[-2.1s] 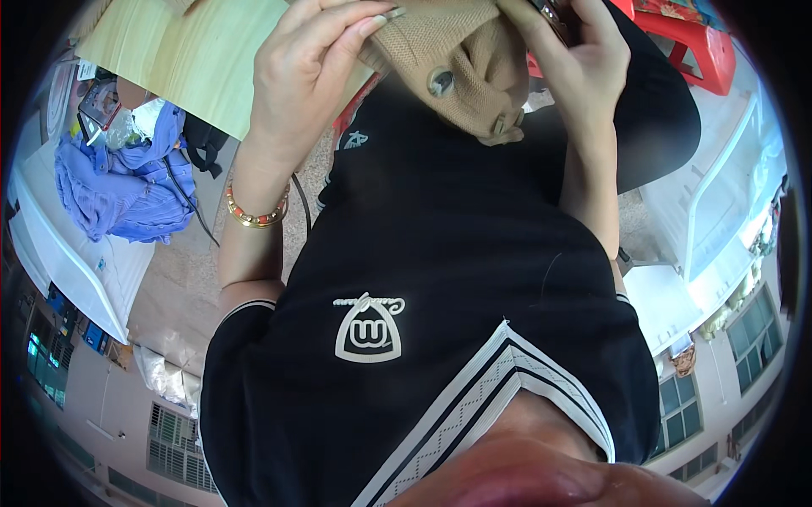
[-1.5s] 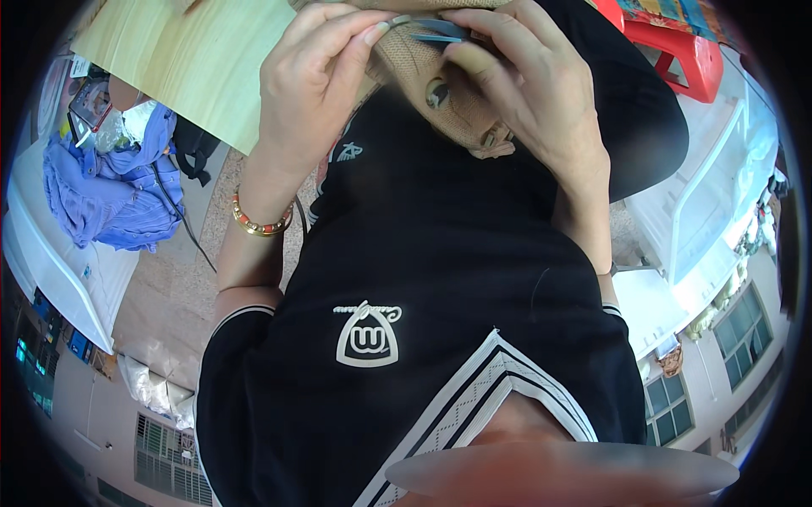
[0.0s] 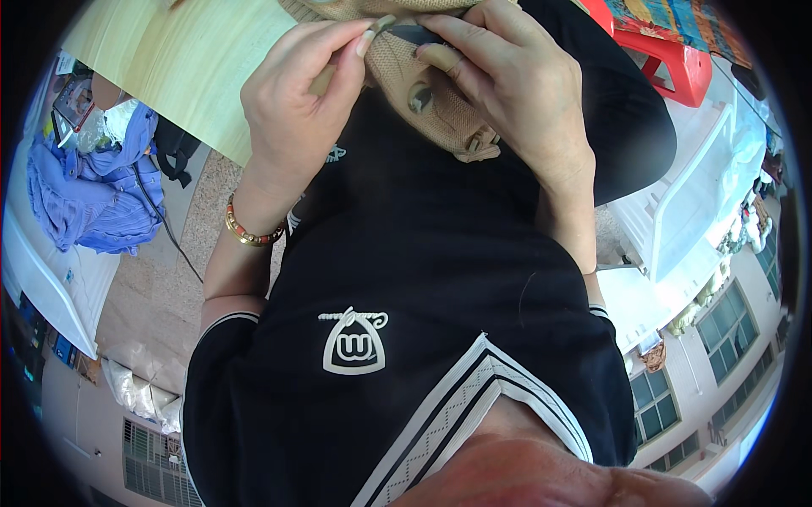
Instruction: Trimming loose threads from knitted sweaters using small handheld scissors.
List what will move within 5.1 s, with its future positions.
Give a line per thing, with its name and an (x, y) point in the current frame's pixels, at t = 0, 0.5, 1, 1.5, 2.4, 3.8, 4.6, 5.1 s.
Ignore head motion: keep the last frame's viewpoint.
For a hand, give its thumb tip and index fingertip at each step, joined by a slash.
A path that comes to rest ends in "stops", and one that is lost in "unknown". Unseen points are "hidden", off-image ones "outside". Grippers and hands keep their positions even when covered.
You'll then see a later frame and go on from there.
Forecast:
tan knitted cardigan with buttons: (425, 82) (424, 85) (425, 85) (422, 83) (430, 49) (389, 58) stops
small black thread snips: (421, 35) (420, 34) (426, 35) (416, 36) (540, 33) (410, 8) (409, 11) (402, 11)
left hand: (363, 41)/(368, 22) (362, 40)/(366, 21) (359, 41)/(360, 19) (365, 39)/(367, 20) outside (321, 18)/(328, 2) (331, 21)/outside (332, 21)/(338, 2)
right hand: (431, 51)/(438, 17) (428, 49)/(431, 14) (434, 50)/(436, 16) (427, 49)/(430, 13) (481, 14)/outside (419, 38)/outside (398, 21)/outside (403, 26)/outside

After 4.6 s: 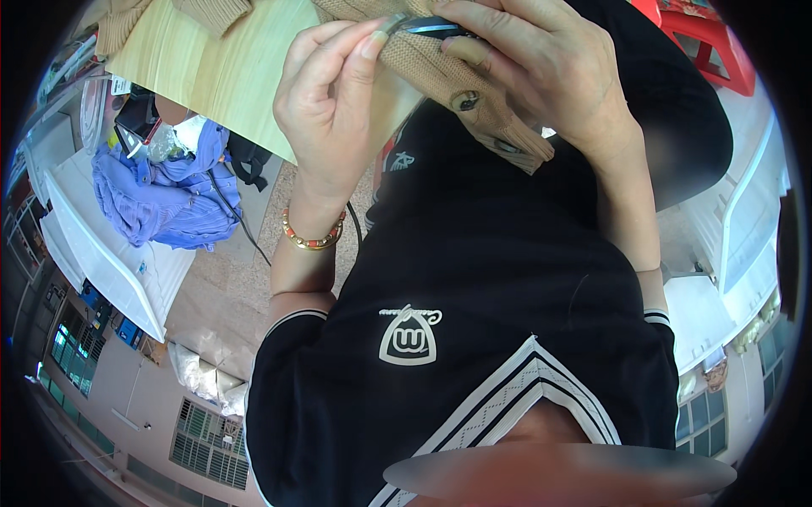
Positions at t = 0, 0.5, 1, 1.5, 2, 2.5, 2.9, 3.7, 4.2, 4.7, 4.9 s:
tan knitted cardigan with buttons: (444, 74) (439, 77) (440, 80) (437, 80) (418, 60) (389, 7) (392, 22) (483, 26) (476, 28) (493, 35) (491, 35)
small black thread snips: (444, 28) (436, 30) (437, 35) (431, 35) (499, 33) (496, 30) (491, 32) hidden hidden (566, 10) (556, 11)
left hand: (376, 42)/(379, 19) (377, 42)/(379, 23) (374, 42)/(382, 22) (376, 39)/(378, 23) (300, 13)/outside outside outside outside outside outside outside
right hand: (437, 38)/outside (441, 43)/(448, 1) (441, 42)/outside (453, 43)/(431, 2) (462, 49)/outside (465, 51)/outside (465, 57)/(470, 4) outside outside (564, 33)/outside (557, 34)/outside

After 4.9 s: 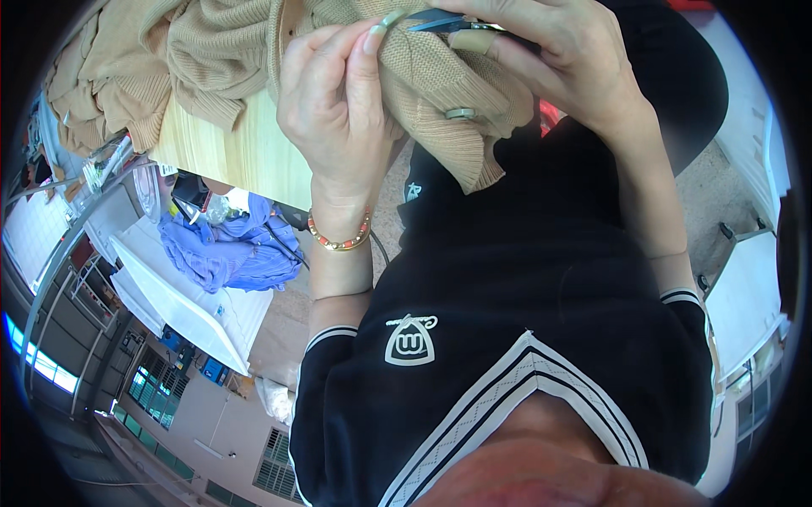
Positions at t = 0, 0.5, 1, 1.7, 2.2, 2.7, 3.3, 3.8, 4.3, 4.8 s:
tan knitted cardigan with buttons: (412, 74) (413, 74) (415, 88) (437, 102) (451, 111) (454, 111) (471, 112) (475, 127) (471, 135) (469, 143)
small black thread snips: (457, 22) (445, 24) hidden hidden hidden hidden (555, 86) (578, 117) (587, 109) (585, 112)
left hand: (376, 33)/(375, 18) (383, 32)/(383, 20) (349, 18)/(348, 13) (434, 111)/(436, 83) (431, 97)/(434, 66) (443, 88)/(446, 66) (447, 75)/(457, 48) (448, 109)/(478, 71) (487, 102)/(499, 74) (468, 124)/(457, 114)
right hand: (471, 43)/outside (452, 40)/outside (439, 48)/(455, 23) (415, 34)/(433, 64) (423, 22)/(435, 63) (503, 60)/(502, 32) (515, 95)/(515, 63) (536, 107)/(515, 68) (521, 96)/(517, 69) (521, 102)/(518, 77)

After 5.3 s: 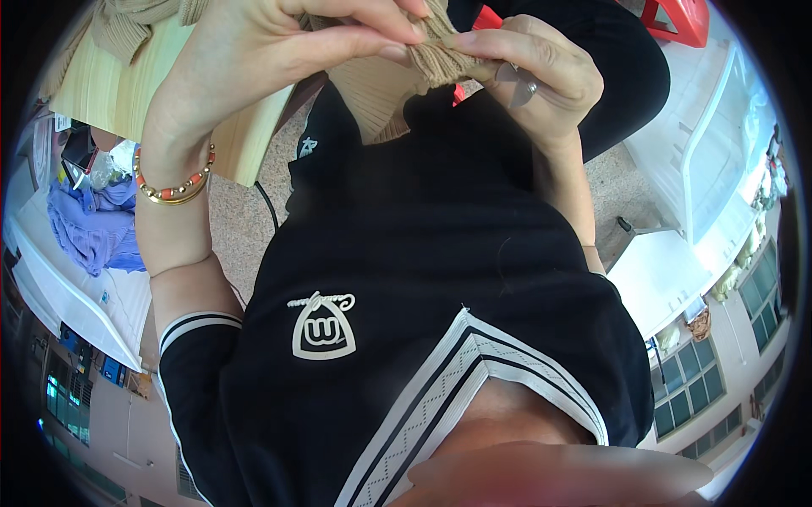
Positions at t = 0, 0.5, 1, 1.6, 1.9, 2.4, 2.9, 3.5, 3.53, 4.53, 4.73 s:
tan knitted cardigan with buttons: (391, 76) (388, 73) (383, 76) (390, 77) (392, 72) (378, 57) (381, 57) (380, 56) (381, 56) (375, 57) (372, 55)
small black thread snips: (520, 82) (531, 77) (516, 87) (520, 83) (509, 77) (454, 21) (438, 17) (438, 13) (439, 13) (413, 11) (408, 9)
left hand: (419, 48)/(430, 35) (360, 54)/(362, 41) (338, 57)/(340, 50) (392, 52)/(393, 42) (382, 28)/(377, 16) outside outside outside outside outside outside
right hand: (451, 63)/(460, 33) (455, 70)/(460, 34) (446, 80)/(445, 50) (466, 69)/(445, 44) (454, 74)/(438, 48) (462, 56)/outside (440, 45)/outside (436, 42)/outside (436, 42)/outside (428, 27)/outside (437, 25)/outside

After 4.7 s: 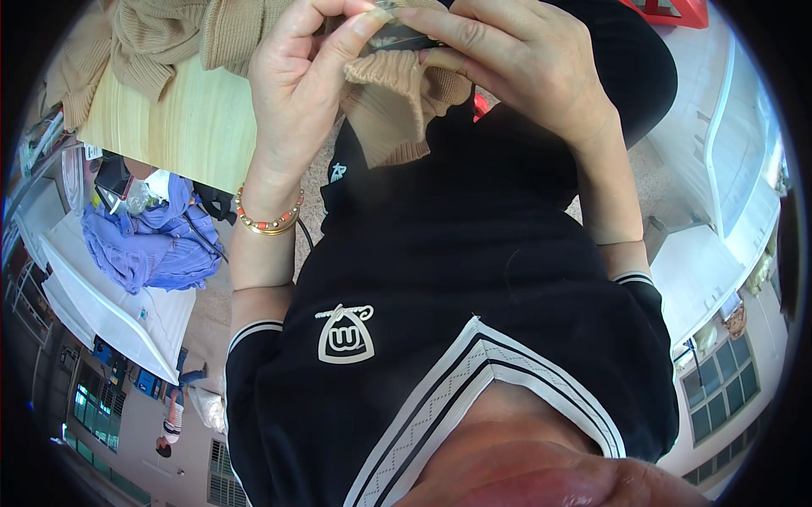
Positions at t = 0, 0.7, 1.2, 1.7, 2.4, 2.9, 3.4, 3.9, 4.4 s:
tan knitted cardigan with buttons: (387, 86) (389, 91) (392, 90) (404, 90) (408, 89) (401, 89) (383, 71) (381, 67) (392, 25)
small black thread snips: (414, 39) (401, 45) (410, 47) (449, 44) (447, 44) (415, 47) (517, 48) (476, 74) (541, 37)
left hand: (349, 22)/(358, 7) (360, 24)/(365, 7) (361, 22)/(365, 8) (364, 21)/(367, 8) (370, 17)/(373, 1) (372, 14)/(375, 0) (313, 23)/outside (402, 21)/(421, 4) outside
right hand: (444, 50)/(416, 0) (449, 53)/(411, 8) (441, 60)/(426, 17) (449, 67)/(445, 9) (445, 64)/(439, 6) (462, 60)/(424, 12) (470, 107)/(496, 15) (445, 101)/(469, 52) (503, 24)/(492, 25)

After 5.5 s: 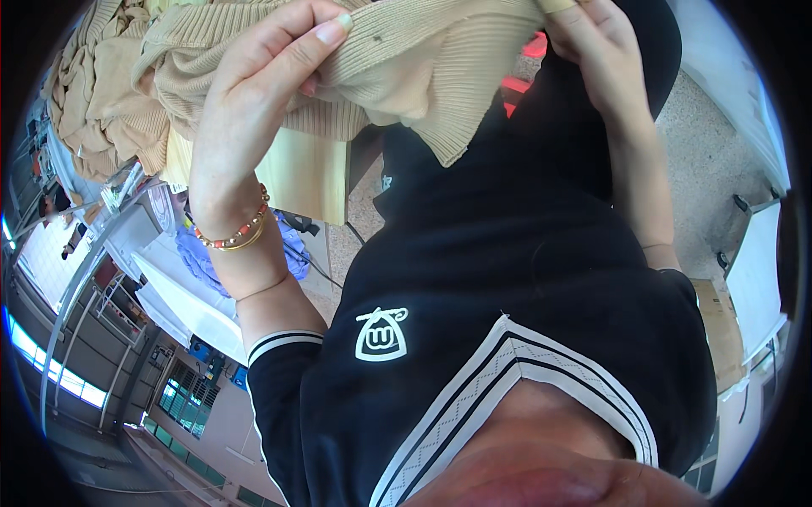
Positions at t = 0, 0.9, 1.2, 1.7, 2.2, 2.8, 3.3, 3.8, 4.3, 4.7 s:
tan knitted cardigan with buttons: (362, 66) (384, 72) (388, 74) (375, 76) (389, 66) outside (505, 128) hidden hidden hidden
small black thread snips: hidden (459, 47) (492, 29) (598, 2) outside (634, 56) (634, 154) (717, 56) (707, 45) (703, 31)
tan knitted cardigan with buttons: (101, 108) (101, 108) (101, 108) (101, 108) (101, 108) (101, 108) (101, 108) (101, 108) (124, 111) (81, 154)
left hand: (323, 29)/(346, 33) (351, 31)/(368, 27) (368, 29)/(381, 17) (340, 67)/(356, 42) (356, 84)/(336, 35) (224, 58)/(211, 43) (524, 158)/(556, 93) unknown
right hand: outside (455, 66)/(444, 18) (450, 84)/(439, 28) (560, 15)/(564, 3) (608, 35)/(596, 11) unknown

